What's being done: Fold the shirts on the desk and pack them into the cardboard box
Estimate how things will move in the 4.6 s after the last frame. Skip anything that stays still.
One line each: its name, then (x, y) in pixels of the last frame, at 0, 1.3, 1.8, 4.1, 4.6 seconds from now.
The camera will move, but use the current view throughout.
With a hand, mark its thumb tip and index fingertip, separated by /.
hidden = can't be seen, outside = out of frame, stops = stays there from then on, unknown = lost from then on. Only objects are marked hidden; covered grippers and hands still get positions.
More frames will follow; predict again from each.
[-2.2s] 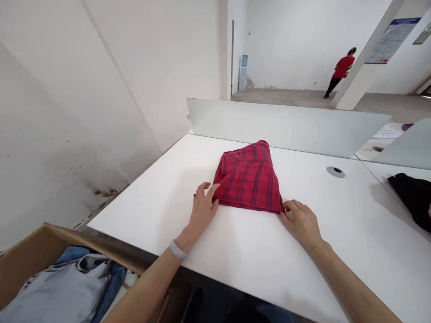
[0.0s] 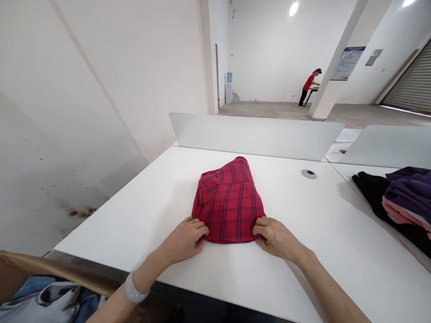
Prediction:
red plaid shirt: (228, 204) (229, 204) (225, 206) outside hidden
left hand: (201, 235)/(206, 239) (243, 177)/(236, 169) (199, 208)/(199, 197) outside unknown
right hand: (264, 235)/(257, 239) (257, 236)/(244, 234) (259, 215)/(258, 206) (139, 246)/(139, 233) outside

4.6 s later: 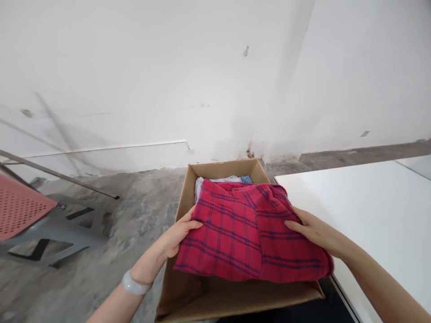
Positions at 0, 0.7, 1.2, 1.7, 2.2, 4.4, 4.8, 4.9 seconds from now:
red plaid shirt: (251, 231) (225, 196) (225, 198) (227, 199) (230, 202) hidden hidden hidden
left hand: (205, 225)/(203, 202) (209, 228)/(216, 207) (205, 239)/(211, 213) (209, 247)/(210, 213) (280, 243)/(290, 226) unknown
right hand: (286, 219)/(275, 209) (255, 204)/(252, 200) (257, 209)/(253, 202) (261, 210)/(254, 201) (380, 264)/(365, 261) unknown

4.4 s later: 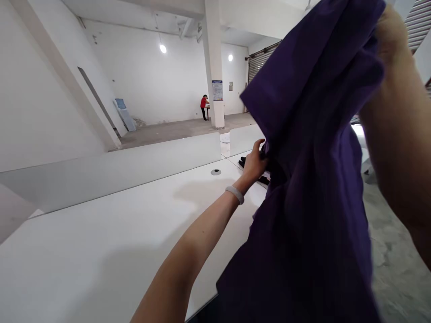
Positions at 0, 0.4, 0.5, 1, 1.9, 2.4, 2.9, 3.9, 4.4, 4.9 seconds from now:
purple button-up shirt: (317, 170) (277, 171) (253, 190) (241, 203) (169, 182) (136, 234) (90, 269) hidden hidden (96, 96)
left hand: (266, 157)/(264, 140) (218, 104)/(221, 83) (222, 102)/(230, 82) (221, 163)/(217, 148) (62, 99)/(92, 109) (13, 138)/(25, 149) outside unknown

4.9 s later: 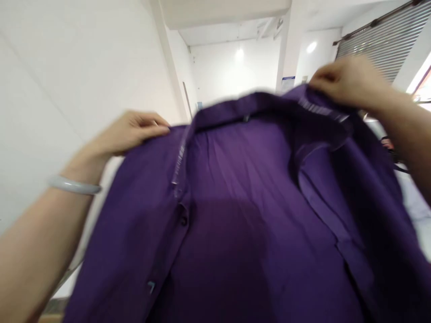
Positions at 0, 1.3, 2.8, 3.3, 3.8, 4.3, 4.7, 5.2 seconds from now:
purple button-up shirt: (246, 220) (239, 209) (240, 235) (246, 237) (243, 238) (246, 234) (254, 239) (252, 238)
left hand: (166, 128)/(169, 134) (193, 147)/(195, 151) (95, 199)/(100, 199) (103, 253)/(115, 233) (136, 200)/(136, 191) (139, 191)/(141, 192) (206, 192)/(206, 188) (142, 276)/(161, 244)
right hand: (308, 87)/(305, 93) (258, 137)/(259, 141) (208, 208)/(214, 213) (209, 208)/(213, 213) (209, 207)/(211, 211) (211, 207)/(214, 211) (217, 173)/(209, 190) (214, 182)/(216, 188)

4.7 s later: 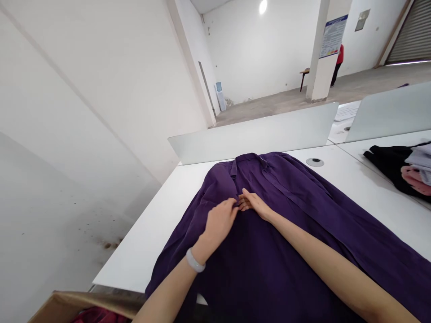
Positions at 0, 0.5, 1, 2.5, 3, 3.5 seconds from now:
purple button-up shirt: (266, 242) (265, 241) (261, 232) (274, 234) (265, 239) (267, 238)
left hand: (233, 208)/(233, 203) (201, 253)/(208, 237) (195, 253)/(205, 246) unknown
right hand: (240, 191)/(235, 202) (238, 197)/(240, 202) (233, 175)/(232, 171) (247, 169)/(250, 161) (265, 221)/(266, 224) (280, 260)/(270, 246)

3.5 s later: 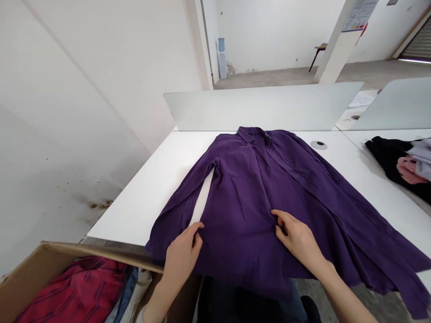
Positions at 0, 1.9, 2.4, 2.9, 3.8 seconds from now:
purple button-up shirt: (269, 206) (261, 208) (261, 209) (267, 203) (260, 204)
left hand: (196, 233)/(203, 225) (249, 136)/(251, 138) (248, 133)/(249, 132) (209, 173)/(205, 162) (208, 181)/(216, 170)

